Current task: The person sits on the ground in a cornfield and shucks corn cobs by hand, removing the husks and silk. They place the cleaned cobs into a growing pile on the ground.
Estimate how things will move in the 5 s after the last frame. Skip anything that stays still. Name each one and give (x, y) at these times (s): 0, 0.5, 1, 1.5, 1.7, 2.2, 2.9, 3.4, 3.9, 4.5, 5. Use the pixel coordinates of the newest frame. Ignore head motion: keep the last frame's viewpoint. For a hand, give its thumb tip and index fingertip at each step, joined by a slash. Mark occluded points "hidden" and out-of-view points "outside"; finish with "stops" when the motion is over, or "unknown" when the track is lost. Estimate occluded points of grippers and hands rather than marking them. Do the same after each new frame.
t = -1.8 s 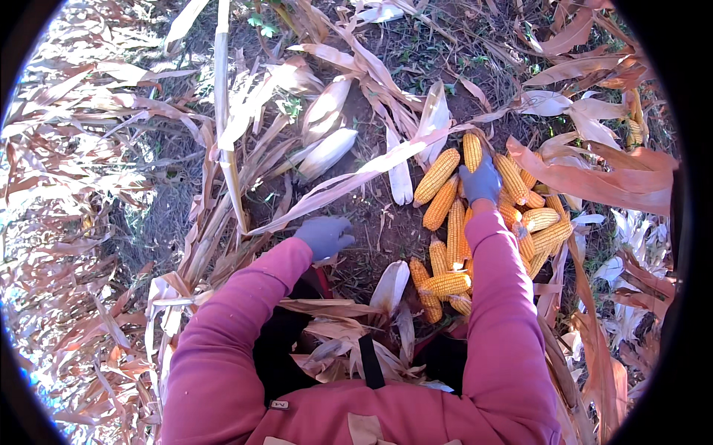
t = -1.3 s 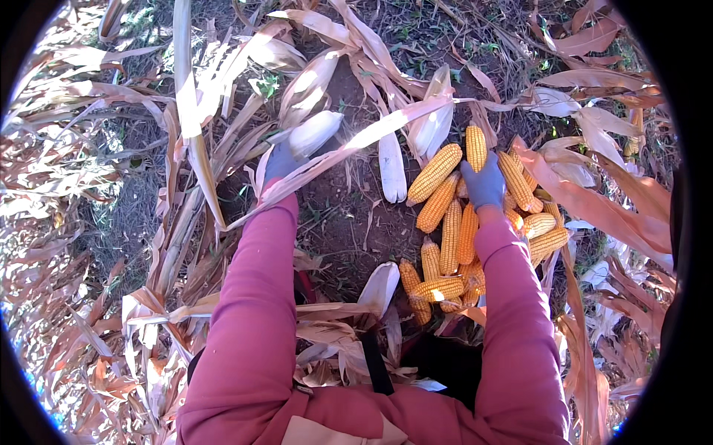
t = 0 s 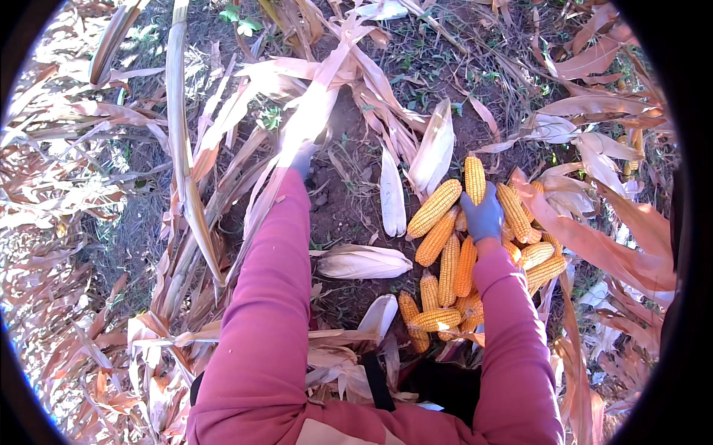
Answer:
unhusked corn ear with long shank: (305, 120) (357, 240) hidden hidden hidden hidden hidden hidden hidden hidden hidden
corn ear with brown-stained husk: (273, 80) (273, 80) (273, 80) (273, 80) (284, 79) (366, 238) hidden outside outside outside outside
left hand: (318, 147)/(304, 140) (305, 259)/(295, 265) (317, 168)/(312, 159) (306, 111)/(305, 111) (303, 110)/(299, 111) (356, 238)/(348, 239) outside (405, 371)/(419, 362) (384, 345)/(387, 309) (404, 371)/(466, 334) (445, 373)/(453, 325)
right hand: (464, 196)/(483, 187) (464, 190)/(486, 178) (463, 191)/(487, 177) (463, 196)/(487, 179) (464, 197)/(488, 181) (460, 192)/(485, 176) outside/(478, 417) (461, 397)/(478, 342) (484, 356)/(483, 320) (468, 387)/(463, 341) (440, 389)/(459, 347)

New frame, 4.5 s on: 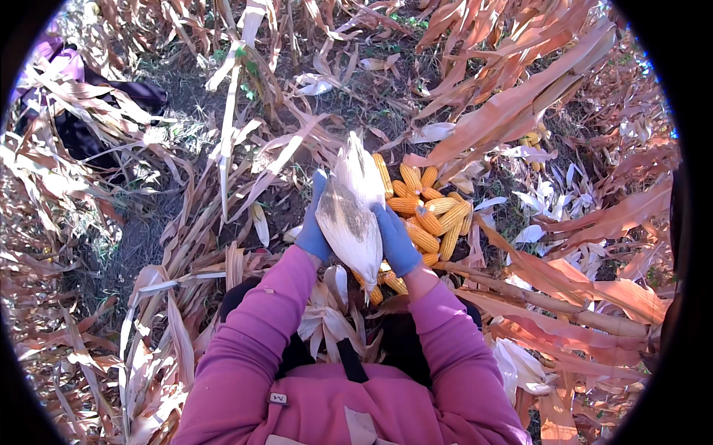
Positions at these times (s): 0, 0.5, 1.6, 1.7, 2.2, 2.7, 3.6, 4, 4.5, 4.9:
corn ear with brown-stained husk: (352, 211) (358, 211) (356, 227) (355, 229) (324, 215) (342, 208) (361, 217) (358, 219) (364, 208) (375, 201)
left hand: (321, 177)/(353, 177) (343, 184)/(346, 177) (351, 189)/(354, 184) (347, 188)/(350, 183) (283, 161)/(294, 159) (318, 170)/(324, 171) (333, 181)/(344, 183) (335, 183)/(347, 183) (337, 182)/(336, 172) (314, 177)/(314, 165)
right hand: (373, 212)/(365, 202) (357, 218)/(360, 198) (357, 223)/(366, 219) (358, 223)/(365, 216) (326, 299)/(327, 291) (347, 234)/(350, 214) (342, 240)/(359, 199) (340, 242)/(351, 206) (351, 225)/(370, 208) (362, 213)/(381, 202)

